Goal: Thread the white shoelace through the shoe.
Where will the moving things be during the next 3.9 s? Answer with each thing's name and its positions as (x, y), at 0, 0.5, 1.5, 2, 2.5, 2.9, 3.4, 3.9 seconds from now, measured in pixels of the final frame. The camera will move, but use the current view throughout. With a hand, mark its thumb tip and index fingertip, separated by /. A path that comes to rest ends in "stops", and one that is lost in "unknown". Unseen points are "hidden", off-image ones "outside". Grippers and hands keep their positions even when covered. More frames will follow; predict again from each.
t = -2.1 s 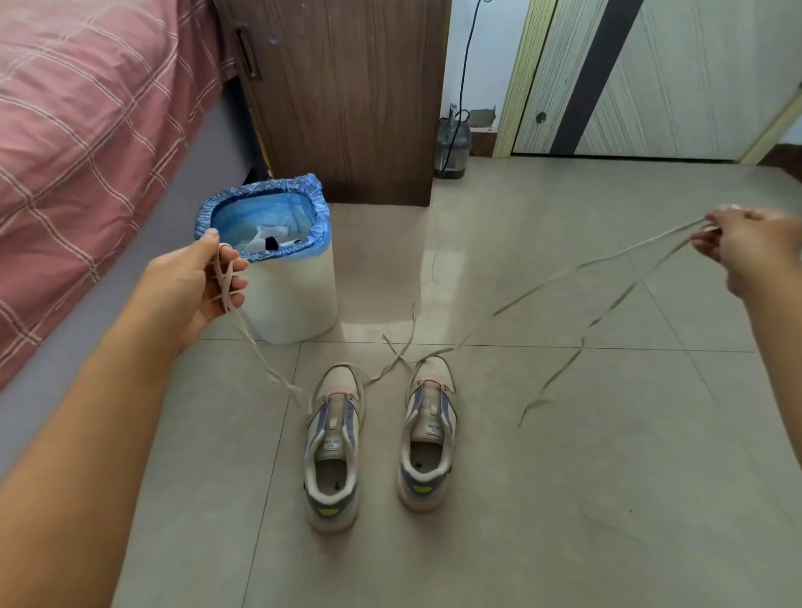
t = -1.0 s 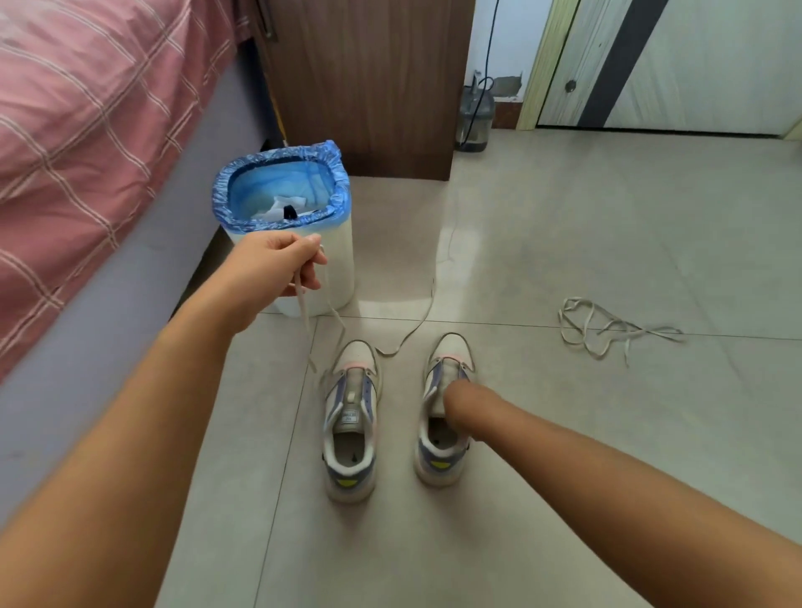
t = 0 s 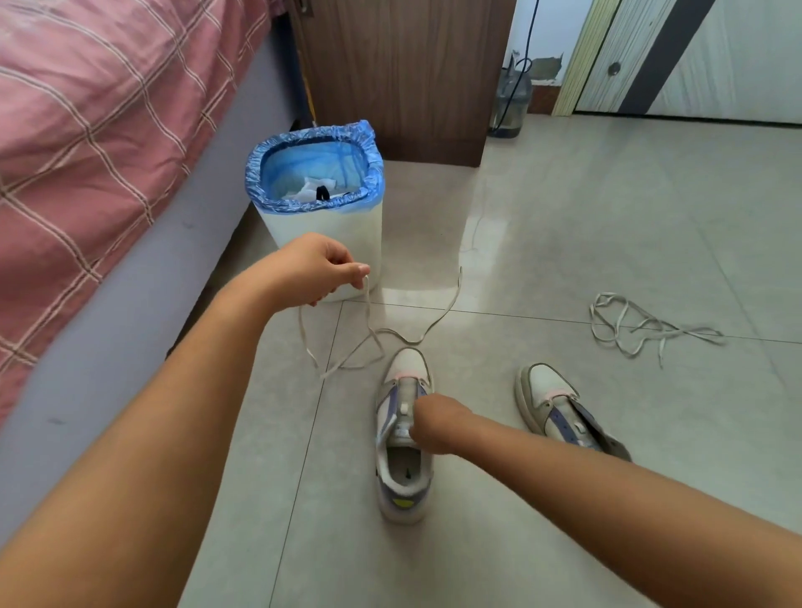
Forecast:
white flat shoelace: (368, 331) (375, 348) (453, 280) (411, 336) (390, 318) (397, 332) (353, 308) (339, 299)
white and purple sneaker: (405, 434) (425, 468) stops
left hand: (373, 266)/(366, 289) (417, 287)/(407, 317) (208, 301)/(200, 331) (194, 300)/(209, 323) (374, 262)/(379, 277) (392, 280)/(397, 296) (289, 282)/(297, 289) (204, 298)/(216, 306)
right hand: (423, 430)/(430, 431) (386, 244)/(378, 312) (673, 246)/(676, 250) (567, 265)/(578, 268) (390, 280)/(390, 302) (402, 288)/(397, 307) (413, 311)/(415, 332) (515, 246)/(518, 260)

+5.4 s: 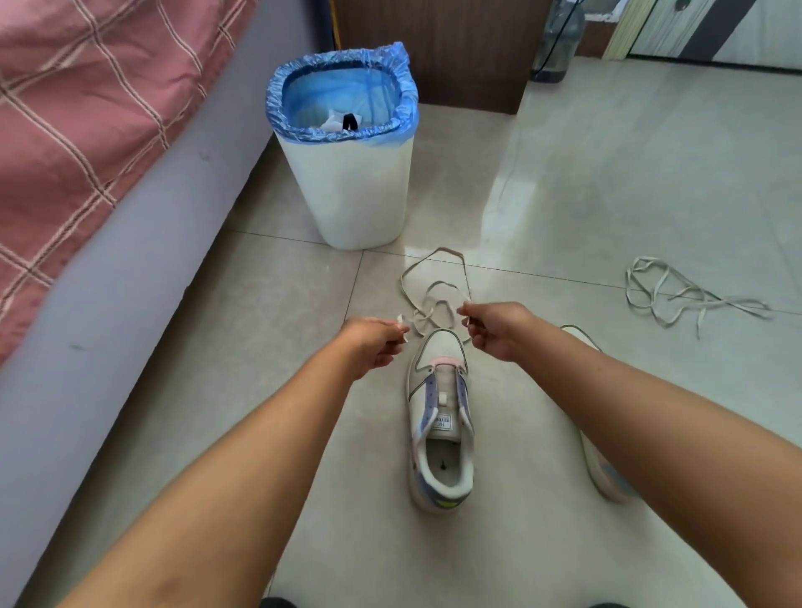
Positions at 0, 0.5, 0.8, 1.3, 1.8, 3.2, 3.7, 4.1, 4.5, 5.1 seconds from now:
white flat shoelace: (434, 291) (440, 300) (441, 304) (442, 304) (442, 303) (439, 307) stops
left hand: (404, 331)/(407, 333) (425, 366)/(418, 367) (420, 368)/(414, 376) (418, 359)/(414, 364) (429, 359)/(419, 362) (429, 381)/(431, 383) (427, 430)/(403, 387) (436, 392)/(415, 354) (426, 363)/(433, 361) (432, 362)/(435, 355)
right hand: (458, 308)/(458, 314) (465, 373)/(474, 363) (462, 376)/(476, 367) (462, 374)/(470, 367) (454, 370)/(460, 372) (452, 372)/(445, 366) (458, 428)/(447, 404) (448, 392)/(450, 394) (433, 361)/(438, 350) (429, 355)/(430, 353)

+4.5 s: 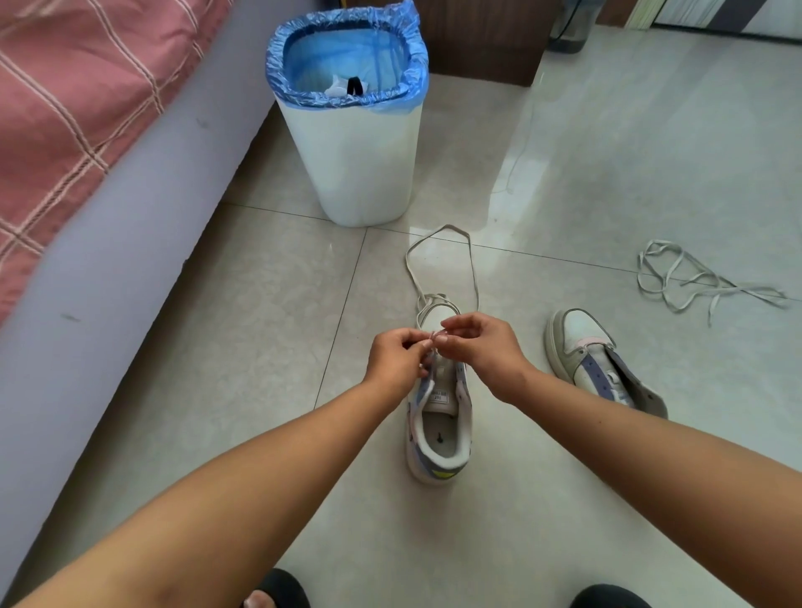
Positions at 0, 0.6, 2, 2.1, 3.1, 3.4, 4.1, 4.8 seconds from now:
white flat shoelace: (441, 288) (440, 290) (443, 344) (443, 347) (439, 414) (440, 398) (470, 410) (453, 430)
left hand: (429, 343)/(436, 341) (435, 342)/(439, 335) (478, 446)/(505, 424) (479, 468)/(505, 436) (463, 400)/(431, 353) (408, 294)/(406, 311) (421, 278)/(420, 293) (485, 574)/outside
right hand: (436, 341)/(442, 329) (433, 335)/(434, 333) (452, 371)/(428, 403) (447, 366)/(426, 392) (456, 553)/(470, 595) (457, 501)/(466, 536) (472, 532)/(495, 576) (454, 393)/(426, 422)

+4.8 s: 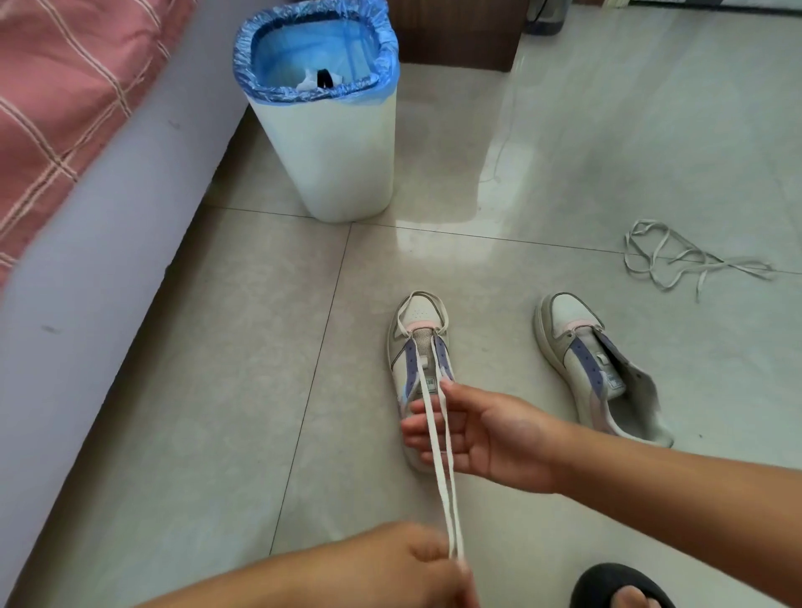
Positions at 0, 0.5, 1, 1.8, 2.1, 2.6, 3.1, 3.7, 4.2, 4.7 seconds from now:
white flat shoelace: (436, 420) (440, 399) (438, 421) (442, 431) (444, 433) (452, 428) (442, 439) (437, 452) (436, 464) (436, 464)
left hand: (470, 561)/(480, 599) (470, 387)/(412, 350) (459, 382)/(406, 340) (410, 333)/(410, 327) (400, 325)/(398, 327) (427, 384)/(385, 352) (466, 380)/(407, 345) (460, 398)/(397, 344) (397, 333)/(401, 330) (395, 326)/(397, 327)
right hand: (437, 383)/(410, 414) (427, 415)/(418, 441) (430, 476)/(425, 521) (433, 482)/(434, 518) (440, 479)/(441, 515) (444, 469)/(441, 503) (425, 507)/(419, 546) (448, 554)/(471, 583) (417, 325)/(418, 317) (428, 352)/(418, 334)

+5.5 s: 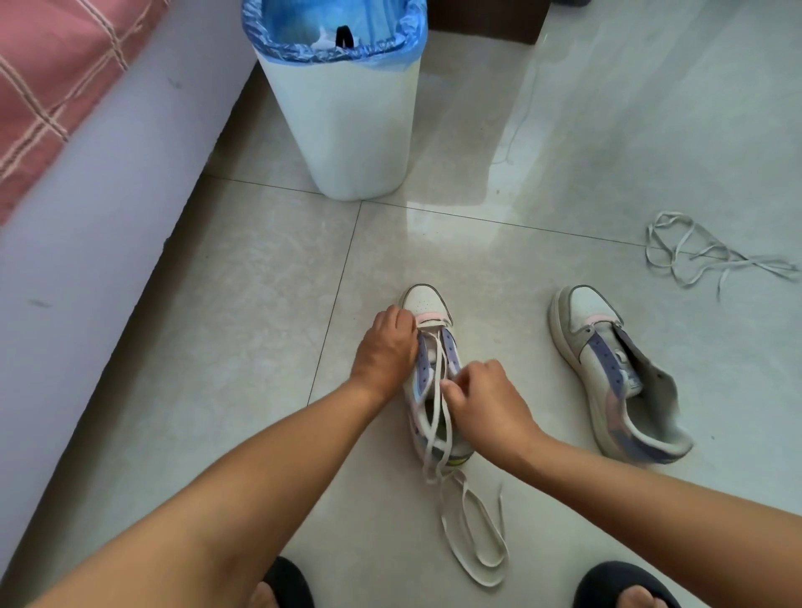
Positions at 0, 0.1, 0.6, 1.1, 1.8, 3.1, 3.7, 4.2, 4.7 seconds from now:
white flat shoelace: (444, 461) (446, 460) (447, 468) (433, 457) (450, 456) (474, 392) (402, 374) (366, 391) (389, 336)
left hand: (407, 336)/(405, 334) (409, 328)/(402, 327) (407, 341)/(410, 336) (417, 392)/(393, 358) (414, 400)/(410, 384) (319, 358)/(313, 357) (279, 406)/(284, 392) (338, 399)/(320, 403) (359, 329)/(359, 350)
right hand: (447, 372)/(455, 380) (452, 381)/(455, 397) (434, 379)/(428, 397) (428, 380)/(426, 403) (445, 381)/(446, 387) (615, 457)/(616, 478) (421, 344)/(416, 327) (407, 369)/(405, 360) (369, 311)/(379, 339)

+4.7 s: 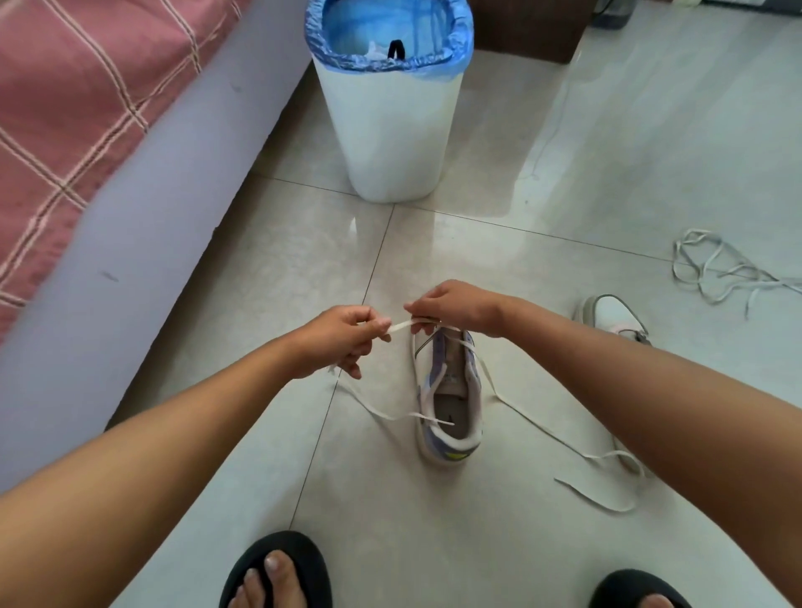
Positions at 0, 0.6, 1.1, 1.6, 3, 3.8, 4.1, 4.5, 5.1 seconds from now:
white flat shoelace: (420, 328) (437, 315) (443, 308) (454, 341) (427, 329) (467, 378) (448, 358) (432, 335) (429, 331)
left hand: (392, 319)/(390, 340) (308, 348)/(300, 368) (218, 397)/(213, 414) (384, 343)/(387, 345) (434, 333)/(432, 342) (431, 381)/(407, 366) (382, 328)/(367, 317) (405, 321)/(402, 330) (381, 295)/(378, 318)
right hand: (402, 304)/(410, 331) (453, 265)/(458, 281) (483, 249)/(485, 263) (456, 315)/(453, 317) (446, 335)/(442, 337) (568, 519)/(564, 508) (465, 392)/(478, 389) (451, 354)/(449, 342) (453, 363)/(454, 365)

